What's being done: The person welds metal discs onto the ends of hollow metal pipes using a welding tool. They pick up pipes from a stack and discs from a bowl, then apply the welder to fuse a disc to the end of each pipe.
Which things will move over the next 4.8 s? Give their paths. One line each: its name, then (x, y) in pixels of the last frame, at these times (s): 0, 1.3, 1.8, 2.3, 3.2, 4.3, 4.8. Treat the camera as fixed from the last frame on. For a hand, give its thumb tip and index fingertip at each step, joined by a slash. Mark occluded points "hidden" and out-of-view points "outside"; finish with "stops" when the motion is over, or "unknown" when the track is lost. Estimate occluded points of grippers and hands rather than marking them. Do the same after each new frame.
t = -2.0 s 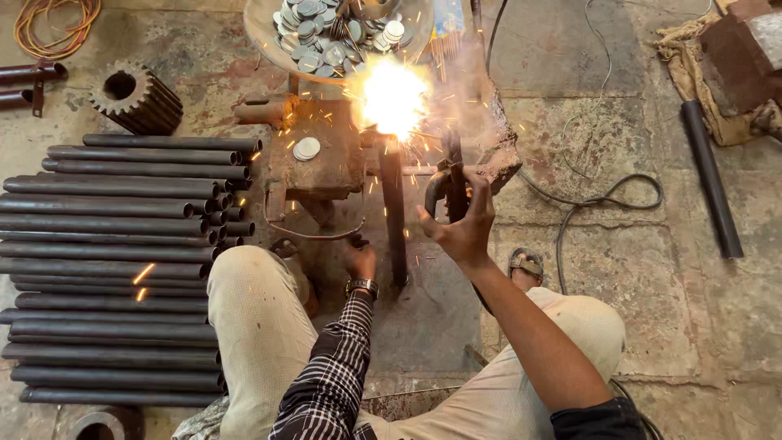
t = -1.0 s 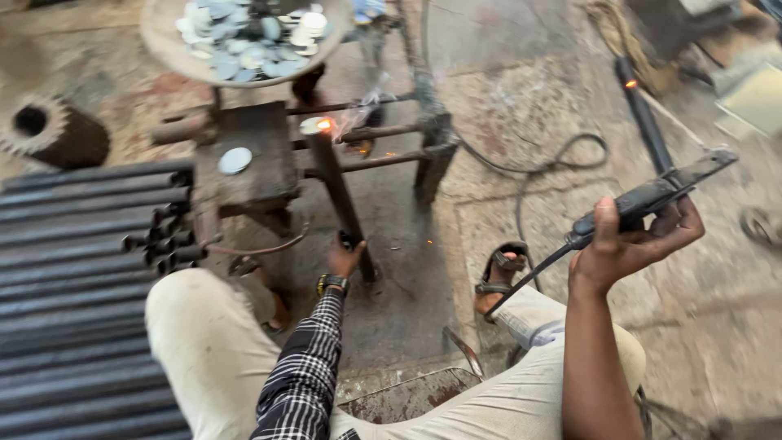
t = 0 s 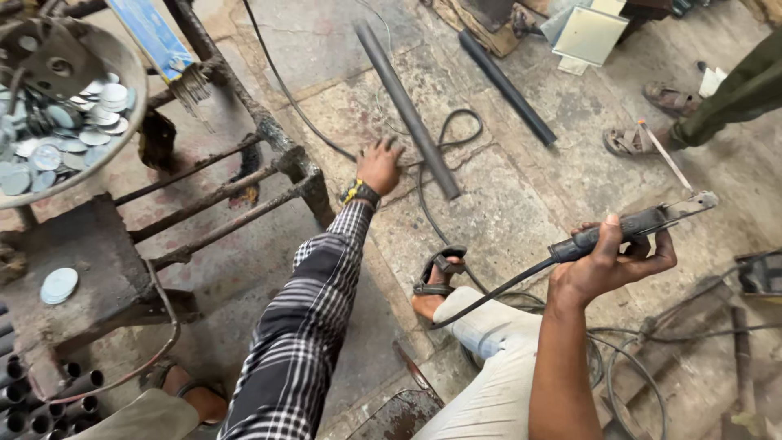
welding electrode holder: (633, 227) hidden hidden (339, 197) (509, 175) (483, 165) (388, 182)
dark metal pipe: (407, 110) hidden hidden hidden (462, 134) hidden hidden
dark metal pipe: hidden outside outside outside (53, 327) (223, 287) (212, 298)
left hand: (405, 167)/(403, 144) outside outside outside outside (181, 234)/(172, 231) (44, 279)/(31, 265)

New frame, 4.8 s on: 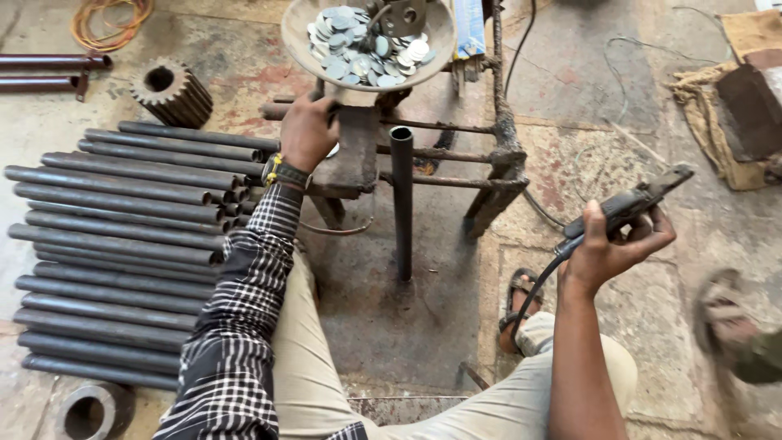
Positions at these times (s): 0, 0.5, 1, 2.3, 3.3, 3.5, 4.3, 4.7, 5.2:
welding electrode holder: (626, 207) (527, 185) (505, 185) (458, 196) (451, 199) (451, 199) (450, 199) (440, 199) (438, 195)
small silver metal disc: (332, 148) (327, 151) (350, 134) (396, 137) stops
left hand: (337, 122)/(338, 109) (337, 160)/(323, 145) (358, 141)/(352, 128) (390, 144)/(385, 136) (377, 141)/(385, 134) (376, 142)/(385, 133) (371, 141)/(376, 120) (324, 115)/(320, 94) (324, 114)/(319, 93)
right hand: (595, 208)/(649, 210) (496, 193)/(546, 181) (473, 196)/(524, 182) (430, 213)/(472, 189) (422, 212)/(462, 186) (420, 213)/(461, 186) (416, 215)/(459, 189) (412, 216)/(453, 186) (408, 215)/(447, 184)

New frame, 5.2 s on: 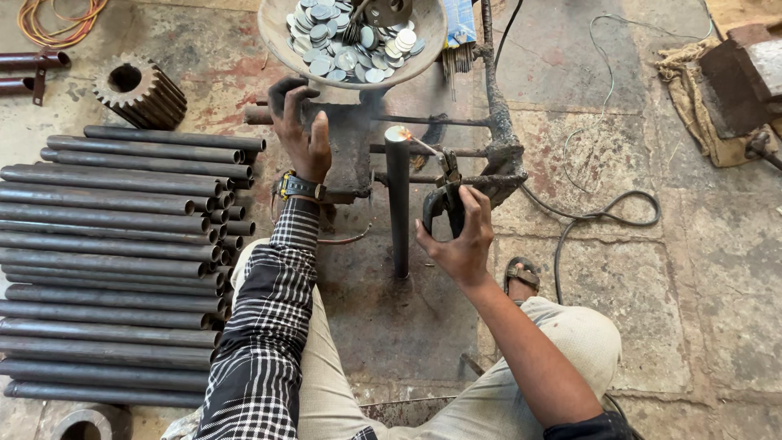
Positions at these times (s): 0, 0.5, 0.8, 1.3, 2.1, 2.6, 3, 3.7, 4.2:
welding electrode holder: (448, 198) (468, 201) (482, 200) (482, 199) (464, 199) (458, 200) (450, 196) (448, 198) (456, 197)
dark metal pipe: (398, 204) (398, 204) (401, 200) (399, 203) (397, 213) (400, 220) stops
left hand: (321, 115)/(313, 92) (350, 136)/(348, 119) (416, 250)/(409, 234) (411, 213)/(392, 192) (415, 244)/(405, 230) (327, 137)/(323, 138) (296, 135)/(301, 138) stops
right hand: (417, 219)/(458, 186) (432, 216)/(483, 191) (448, 207)/(505, 182) (448, 206)/(501, 179) (430, 211)/(476, 181) (427, 215)/(470, 183) (417, 213)/(460, 178) (420, 215)/(457, 178) (423, 209)/(467, 177)

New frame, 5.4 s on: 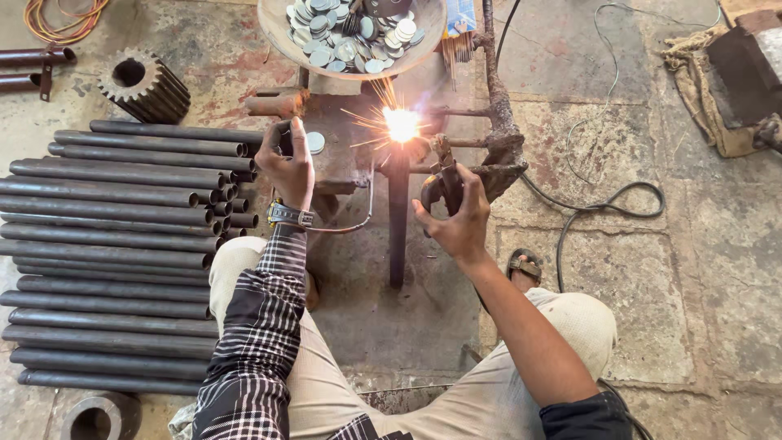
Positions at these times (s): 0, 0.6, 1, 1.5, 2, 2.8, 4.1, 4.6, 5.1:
welding electrode holder: (446, 183) (547, 186) (738, 270) outside outside (637, 182) (493, 196) (495, 190) (546, 202)
dark metal pipe: (398, 205) (398, 205) (394, 203) (464, 164) (618, 186) (672, 108) stops
dark metal pipe: hidden hidden hidden hidden hidden hidden (113, 262) (101, 258) (98, 269)
left hand: (295, 122)/(299, 127) (422, 228)/(412, 224) (393, 230)/(379, 218) (455, 220)/(444, 201) (599, 197)/(586, 192) (475, 228)/(476, 217) (226, 263)/(193, 260) (194, 261)/(185, 275) (145, 250)/(147, 252)
right hand: (416, 202)/(453, 168) (510, 192)/(570, 172) (703, 260)/(774, 276) outside outside (619, 181)/(650, 172) (492, 189)/(516, 165) (493, 191)/(517, 166) (537, 193)/(570, 183)

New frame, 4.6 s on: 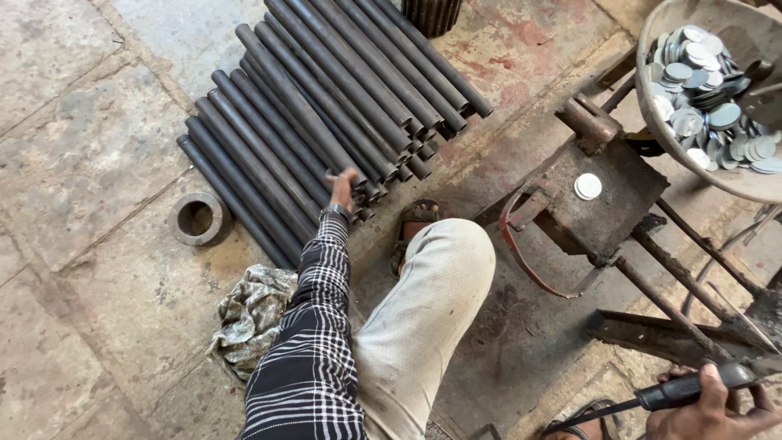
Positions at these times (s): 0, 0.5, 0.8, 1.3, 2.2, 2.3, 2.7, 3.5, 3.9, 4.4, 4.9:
welding electrode holder: (703, 383) outside outside outside outside outside outside (724, 378) (716, 368) (709, 365) (705, 362)
dark metal pipe: (299, 104) (303, 119) (390, 153) (685, 268) (577, 286) stops
small silver metal disc: (588, 186) (588, 186) (588, 186) (588, 186) (588, 186) (588, 186) (588, 186) (567, 173) (641, 207) (666, 237) (657, 234)
left hand: (357, 167)/(335, 167) (346, 136)/(344, 137) (494, 181)/(493, 175) (634, 259)/(650, 253) (633, 234)/(631, 225) (637, 234)/(645, 232) (596, 158)/(610, 143) (565, 181)/(562, 164) (640, 218)/(642, 202) (662, 244)/(673, 217) (655, 242)/(657, 221)
right hand: (701, 383)/(755, 389) (759, 438)/outside outside outside outside outside outside (704, 365)/(757, 384) (689, 357)/(738, 370) (680, 354)/(740, 370) (676, 349)/(738, 365)

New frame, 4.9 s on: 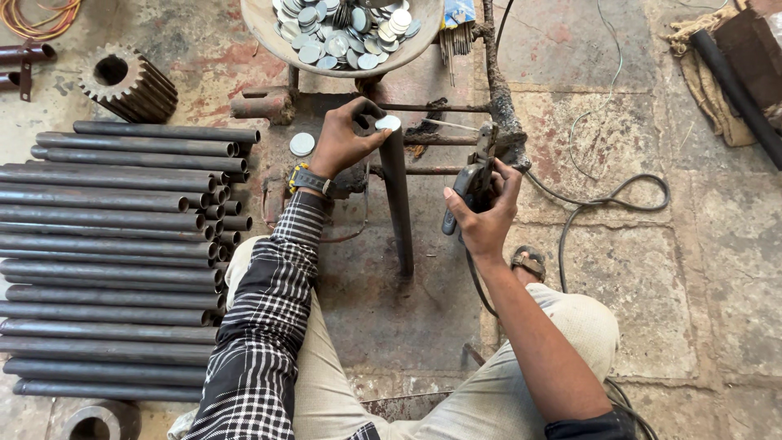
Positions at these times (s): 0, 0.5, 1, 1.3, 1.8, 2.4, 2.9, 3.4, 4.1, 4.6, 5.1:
welding electrode holder: (473, 181) (461, 182) (455, 183) (461, 186) (448, 183) (449, 182) (478, 186) (491, 188) (491, 184) (467, 185) (438, 190)
dark metal pipe: (397, 198) (397, 198) (397, 198) (397, 198) (397, 198) (397, 198) (397, 198) (396, 194) (392, 204) (399, 207) (393, 215)
small silver metal disc: (387, 123) (391, 125) (391, 124) (392, 124) (393, 123) (393, 123) (393, 123) (384, 116) (371, 130) (393, 123) (388, 130)
left hand: (388, 130)/(378, 116) (388, 133)/(379, 124) (389, 134)/(378, 126) (388, 134)/(376, 125) (371, 124)/(375, 119) (369, 124)/(369, 109) (409, 199)/(409, 192) (407, 215)/(385, 198) (415, 213)/(378, 198) (426, 248)/(398, 232) (298, 147)/(298, 148)
right hand: (450, 190)/(490, 163) (435, 194)/(475, 164) (430, 199)/(466, 169) (430, 198)/(476, 169) (415, 201)/(462, 168) (418, 201)/(458, 167) (443, 197)/(496, 167) (458, 195)/(511, 168) (458, 193)/(509, 168) (433, 200)/(479, 169) (411, 214)/(449, 177)

